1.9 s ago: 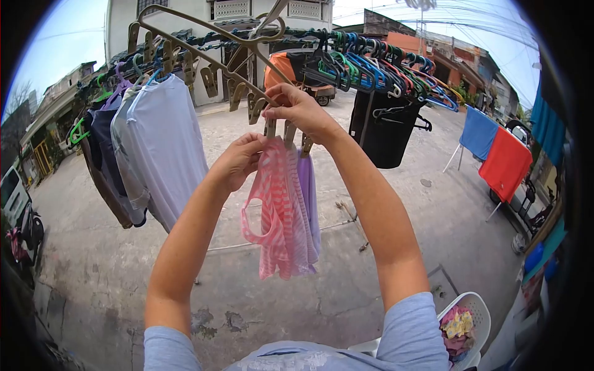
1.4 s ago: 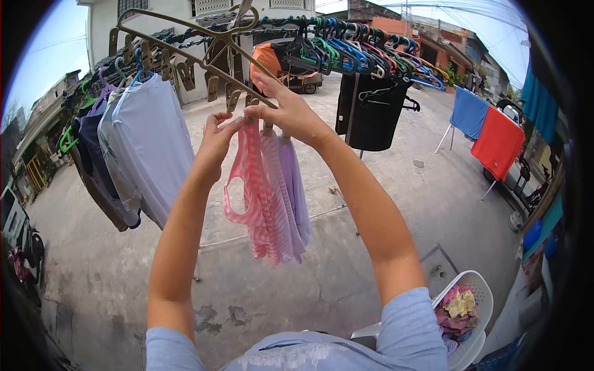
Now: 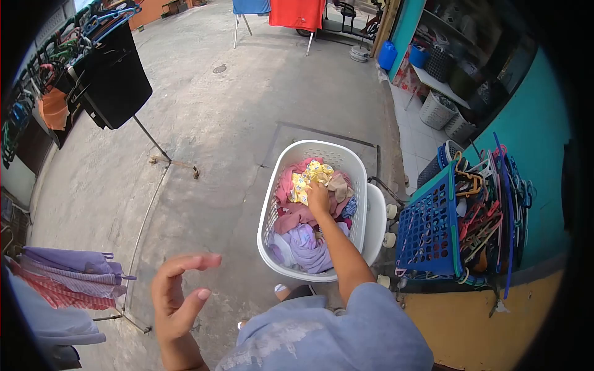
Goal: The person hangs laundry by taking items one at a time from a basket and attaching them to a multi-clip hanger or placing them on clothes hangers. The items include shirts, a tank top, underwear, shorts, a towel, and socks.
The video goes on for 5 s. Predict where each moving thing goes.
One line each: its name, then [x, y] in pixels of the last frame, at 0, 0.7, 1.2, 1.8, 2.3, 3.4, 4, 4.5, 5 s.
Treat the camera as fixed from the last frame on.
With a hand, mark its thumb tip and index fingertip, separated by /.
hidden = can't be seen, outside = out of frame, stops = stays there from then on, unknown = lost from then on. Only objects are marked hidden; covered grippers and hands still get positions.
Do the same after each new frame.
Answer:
yellow floral shorts: [311, 181] [175, 223] [78, 330] outside [87, 359] [118, 333] [102, 332] [100, 341] [58, 327]
left hand: [208, 293]/[197, 258] [171, 237]/[167, 217] [89, 320]/[88, 298] [91, 366]/[91, 364] [78, 355]/[74, 353] [109, 349]/[108, 346] [96, 351]/[90, 344] [86, 340]/[74, 332] unknown
right hand: [306, 188]/[311, 185] [169, 109]/[169, 120] [48, 247]/[54, 250] [91, 335]/[107, 338] [103, 334]/[98, 325] [113, 300]/[113, 294] [97, 309]/[90, 304] [82, 329]/[76, 326] unknown

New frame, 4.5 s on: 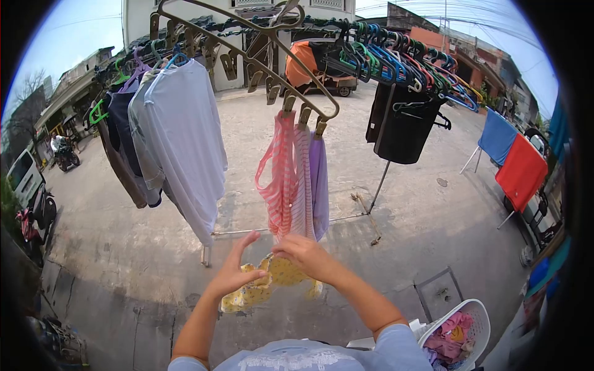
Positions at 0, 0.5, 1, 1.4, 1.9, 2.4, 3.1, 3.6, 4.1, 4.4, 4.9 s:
olive multi-clip hanger: [249, 48] [234, 38] [231, 37] [233, 39] [229, 35] [296, 88] stops
yellow floral shorts: [269, 278] [229, 204] [231, 173] [276, 195] [269, 191] [264, 208] stops
small beige garment: hidden hidden hidden hidden hidden [469, 348] [469, 348] [477, 346] outside stops
small white towel: hidden hidden hidden hidden hidden hidden [414, 351] [414, 351] [414, 351] [418, 350] [478, 345]
left hand: [258, 260]/[255, 240] [202, 121]/[200, 123] [248, 102]/[242, 106] [265, 115]/[260, 113] [264, 109]/[260, 108] [232, 209]/[225, 193] [341, 313]/[350, 308] [422, 354]/[428, 351] [412, 365]/[417, 360] [405, 367]/[409, 362] [471, 339]/[474, 328]
right hand: [282, 256]/[278, 246] [271, 96]/[281, 67] [269, 94]/[268, 83] [273, 95]/[276, 84] [273, 99]/[275, 88] [317, 274]/[319, 263] [454, 359]/[461, 354] [476, 348]/[477, 345] [414, 358]/[416, 356] [420, 347]/[420, 348] [482, 337]/[479, 329]

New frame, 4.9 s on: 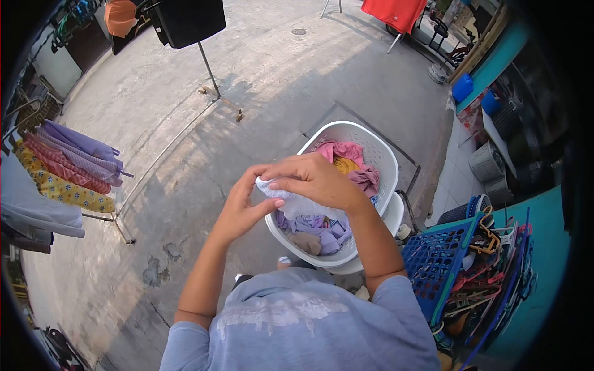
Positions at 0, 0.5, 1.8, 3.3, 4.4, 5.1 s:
small white towel: [292, 199] [140, 208] [17, 197] [52, 199] stops
pink long-sleeved shirt: [339, 151] [339, 151] [339, 151] [339, 151] [341, 141] [307, 176]
left hand: [272, 192]/[268, 172] [106, 210]/[104, 209] unknown
right hand: [279, 186]/[270, 174] [185, 154]/[190, 149] unknown

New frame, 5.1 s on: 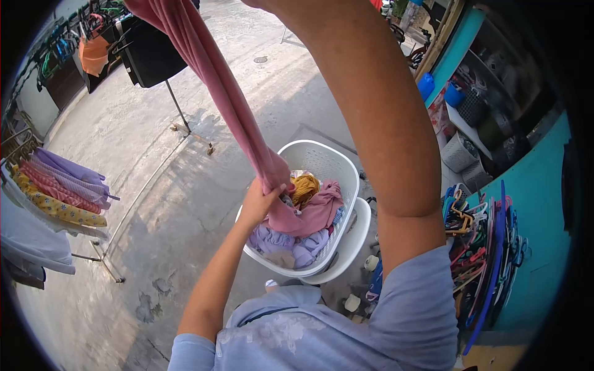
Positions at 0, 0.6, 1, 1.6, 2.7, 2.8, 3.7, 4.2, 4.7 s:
pink long-sleeved shirt: [268, 193] [252, 218] [274, 195] [280, 69] [78, 232] [76, 241] [65, 232] [65, 256] [70, 273]
black plastic hanger: hidden hidden hidden hidden hidden hidden [40, 72] [32, 79] [58, 119]

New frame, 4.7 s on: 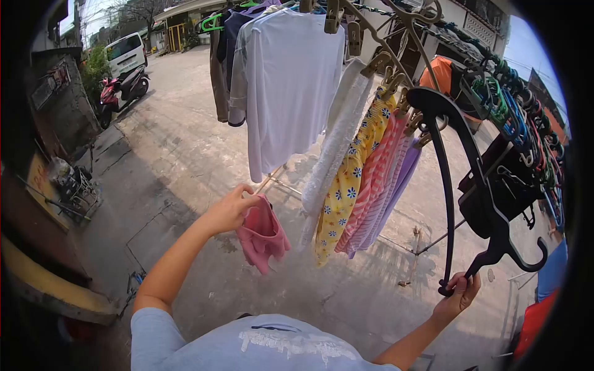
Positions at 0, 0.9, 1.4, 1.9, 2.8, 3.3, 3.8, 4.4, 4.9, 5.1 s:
pink long-sleeved shirt: [261, 234] [203, 265] [250, 280] [261, 296] [294, 302] [292, 310] [315, 322] [226, 297] [223, 290] [247, 275]
black plastic hanger: [473, 199] [298, 264] [325, 275] [311, 285] [322, 274] [287, 269] [274, 270] [244, 260] [271, 252] [276, 246]
left hand: [241, 216]/[260, 201] [234, 239]/[251, 224] [250, 244]/[257, 238] [268, 273]/[270, 265] [297, 279]/[310, 268] [272, 271]/[270, 257] [257, 273]/[257, 260] [234, 262]/[234, 251] [202, 227]/[207, 226] [205, 206]/[211, 207]
right hand: [461, 279]/[470, 266] [321, 295]/[323, 287] [289, 300]/[288, 293] [317, 291]/[322, 287] [320, 284]/[327, 279] [318, 300]/[323, 295] [330, 304]/[336, 301] [301, 290]/[303, 278] [307, 290]/[311, 283] [302, 284]/[305, 271]

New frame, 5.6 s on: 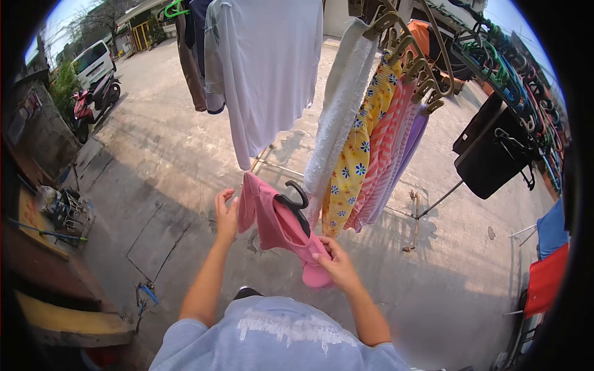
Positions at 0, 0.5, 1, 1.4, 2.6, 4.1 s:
pink long-sleeved shirt: [281, 230] [246, 181] [274, 34] [275, 45] [397, 240] [397, 240]
black plastic hanger: [293, 209] [300, 105] outside outside hidden hidden
left hand: [234, 199]/[231, 191] [229, 208]/[230, 202] [196, 224]/[196, 221] [200, 223]/[200, 219] outside/[379, 370] outside
right hand: [313, 257]/[314, 239] [270, 162]/[295, 139] outside outside outside outside

